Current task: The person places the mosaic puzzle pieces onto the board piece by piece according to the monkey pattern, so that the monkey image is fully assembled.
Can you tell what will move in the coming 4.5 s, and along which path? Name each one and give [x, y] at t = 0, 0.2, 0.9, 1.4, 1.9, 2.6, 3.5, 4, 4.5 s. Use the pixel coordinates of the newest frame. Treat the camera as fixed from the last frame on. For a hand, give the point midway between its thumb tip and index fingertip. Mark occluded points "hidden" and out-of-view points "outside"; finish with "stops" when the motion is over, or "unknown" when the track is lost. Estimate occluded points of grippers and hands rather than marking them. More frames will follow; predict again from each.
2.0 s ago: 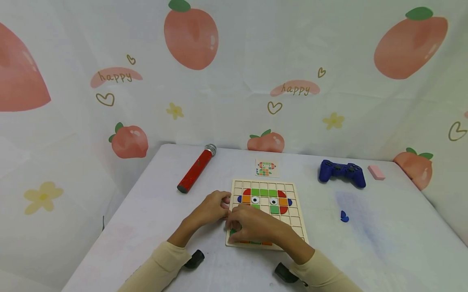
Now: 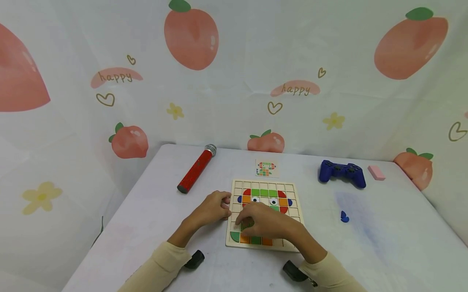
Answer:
blue semicircle puzzle piece: [343, 214] [343, 214] [343, 214] [343, 214] [343, 214] [339, 210] [335, 206] [311, 198] [285, 202]
right hand: [237, 234] [248, 223] [293, 200] [320, 200] [338, 207] [338, 208] [333, 209] [310, 202] [284, 205]

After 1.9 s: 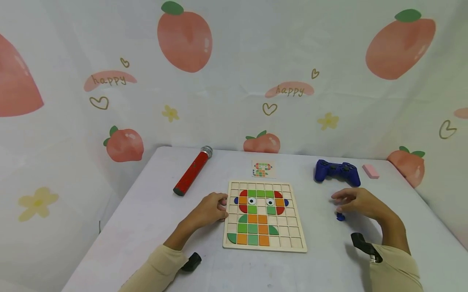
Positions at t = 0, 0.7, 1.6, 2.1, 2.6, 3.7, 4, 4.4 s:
blue semicircle puzzle piece: [339, 214] [334, 209] [331, 205] [307, 197] [282, 202] [240, 222] [234, 226] [231, 227]
right hand: [334, 206] [334, 207] [329, 208] [306, 202] [280, 206] [236, 228] [229, 230] [227, 230]

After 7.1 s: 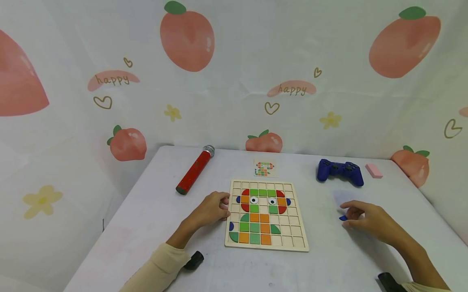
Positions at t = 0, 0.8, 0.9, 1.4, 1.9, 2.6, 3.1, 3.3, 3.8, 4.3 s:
blue semicircle puzzle piece: [343, 218] [342, 218] [342, 218] [341, 217] [321, 214] [277, 212] [254, 214] [247, 215] [236, 216] hidden
right hand: [341, 218] [339, 218] [339, 218] [340, 220] [320, 218] [273, 215] [249, 218] [243, 219] [232, 219] unknown

